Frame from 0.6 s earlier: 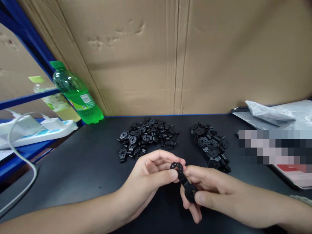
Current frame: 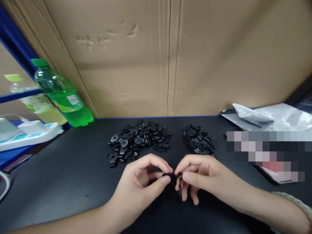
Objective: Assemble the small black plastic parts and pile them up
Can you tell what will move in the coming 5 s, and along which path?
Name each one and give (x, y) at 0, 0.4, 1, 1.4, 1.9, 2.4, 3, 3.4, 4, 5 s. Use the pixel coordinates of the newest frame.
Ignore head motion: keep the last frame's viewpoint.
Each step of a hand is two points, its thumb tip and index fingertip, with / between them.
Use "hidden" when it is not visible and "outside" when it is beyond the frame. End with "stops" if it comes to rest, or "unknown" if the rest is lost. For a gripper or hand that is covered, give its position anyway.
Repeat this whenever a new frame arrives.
black plastic round clip: (175, 179) (213, 129) hidden hidden hidden hidden hidden hidden hidden hidden
black plastic round clip: hidden hidden hidden hidden hidden (125, 142) (179, 197) (179, 190) (180, 193) (225, 182)
left hand: (170, 179)/(171, 176) (167, 177)/(170, 169) (170, 193)/(182, 188) (135, 178)/(147, 173) (129, 169)/(127, 131) (134, 144)/(136, 135) (182, 208)/(185, 187) (183, 203)/(187, 180) (186, 204)/(187, 183) (168, 198)/(187, 189)
right hand: (179, 176)/(176, 179) (215, 123)/(210, 126) (215, 124)/(205, 125) (183, 193)/(173, 199) (174, 191)/(167, 198) (177, 189)/(171, 198) (178, 183)/(164, 185) (176, 189)/(169, 194) (177, 199)/(169, 195) (203, 151)/(191, 145)

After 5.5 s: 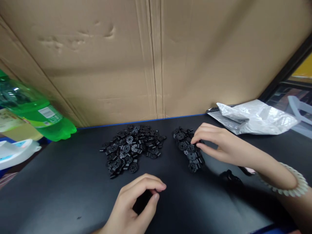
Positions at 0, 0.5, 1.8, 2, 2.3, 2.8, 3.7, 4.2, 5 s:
black plastic round clip: (230, 177) (230, 177) (215, 142) (219, 143) (213, 151) (208, 156) stops
black plastic round clip: hidden hidden hidden hidden hidden hidden (169, 169) (169, 179) (168, 202)
left hand: (157, 193)/(164, 193) (156, 193)/(165, 196) (157, 193)/(165, 198) (158, 192)/(166, 197) (158, 193)/(166, 199) (159, 198)/(171, 202) (169, 202)/(176, 181) (163, 209)/(171, 203) (176, 215)/(175, 194)
right hand: (199, 144)/(192, 147) (235, 171)/(223, 174) (213, 141)/(214, 138) (215, 146)/(215, 145) (211, 154)/(212, 154) (207, 142)/(206, 142) (178, 204)/(181, 216) (178, 188)/(179, 193) (164, 199)/(166, 209)

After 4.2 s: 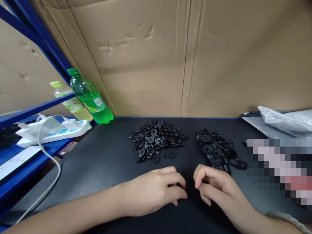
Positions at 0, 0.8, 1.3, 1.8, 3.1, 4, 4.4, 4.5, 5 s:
black plastic round clip: (189, 175) (189, 195) (190, 199) (192, 204) hidden hidden hidden hidden hidden
black plastic round clip: (170, 154) (170, 154) (170, 154) (170, 154) (170, 154) (179, 175) (184, 188) (184, 187) (189, 199)
left hand: (182, 201)/(189, 198) (196, 210)/(198, 191) (196, 212)/(198, 195) (201, 223)/(202, 200) (184, 202)/(205, 199) (180, 192)/(192, 185) (188, 198)/(191, 185) (191, 200)/(191, 184) (193, 207)/(200, 198)
right hand: (198, 187)/(200, 192) (186, 191)/(186, 202) (187, 199)/(182, 204) (198, 210)/(188, 210) (224, 130)/(222, 132) (198, 188)/(196, 197) (195, 179)/(192, 177) (194, 178)/(186, 178) (188, 197)/(182, 202)

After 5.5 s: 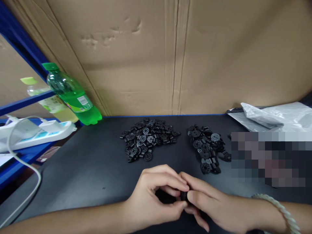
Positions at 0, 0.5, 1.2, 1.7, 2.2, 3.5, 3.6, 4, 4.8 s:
black plastic round clip: (184, 195) (177, 178) (189, 182) hidden hidden hidden hidden hidden hidden
black plastic round clip: hidden hidden hidden hidden hidden (170, 174) (170, 173) (179, 180) (183, 189)
left hand: (182, 201)/(189, 192) (170, 174)/(171, 171) (178, 221)/(192, 221) (174, 203)/(191, 212) (151, 177)/(160, 164) (170, 178)/(176, 170) (172, 178)/(179, 169) (183, 190)/(186, 176) (185, 198)/(184, 187)
right hand: (181, 193)/(181, 200) (184, 192)/(174, 187) (196, 179)/(180, 181) (215, 132)/(209, 130) (198, 170)/(188, 172) (181, 180)/(177, 180) (180, 178)/(175, 174) (175, 177)/(171, 185) (177, 181)/(166, 186)

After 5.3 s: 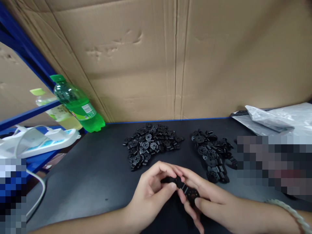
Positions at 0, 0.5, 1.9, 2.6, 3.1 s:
black plastic round clip: (184, 188) (193, 187) hidden hidden hidden
black plastic round clip: hidden hidden hidden (191, 166) (185, 186)
left hand: (178, 184)/(177, 180) (177, 200)/(193, 218) (172, 175)/(173, 152) (176, 190)/(192, 182) (186, 209)/(185, 184)
right hand: (189, 206)/(168, 172) (192, 191)/(185, 192) (189, 198)/(183, 207) (196, 174)/(185, 172) (182, 204)/(188, 194)

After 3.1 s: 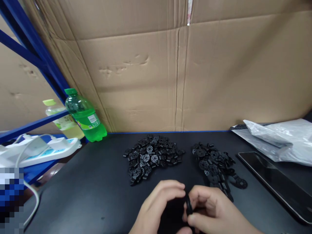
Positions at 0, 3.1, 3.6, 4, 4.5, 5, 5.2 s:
black plastic round clip: hidden hidden hidden (155, 165) (186, 210) (187, 215) (187, 218)
left hand: (190, 231)/(188, 201) (182, 205)/(182, 194) (152, 169)/(161, 157) (154, 165)/(161, 160) (187, 225)/(191, 205) (196, 228)/(198, 211) (198, 230)/(198, 213)
right hand: (185, 225)/(191, 214) (202, 182)/(199, 190) unknown

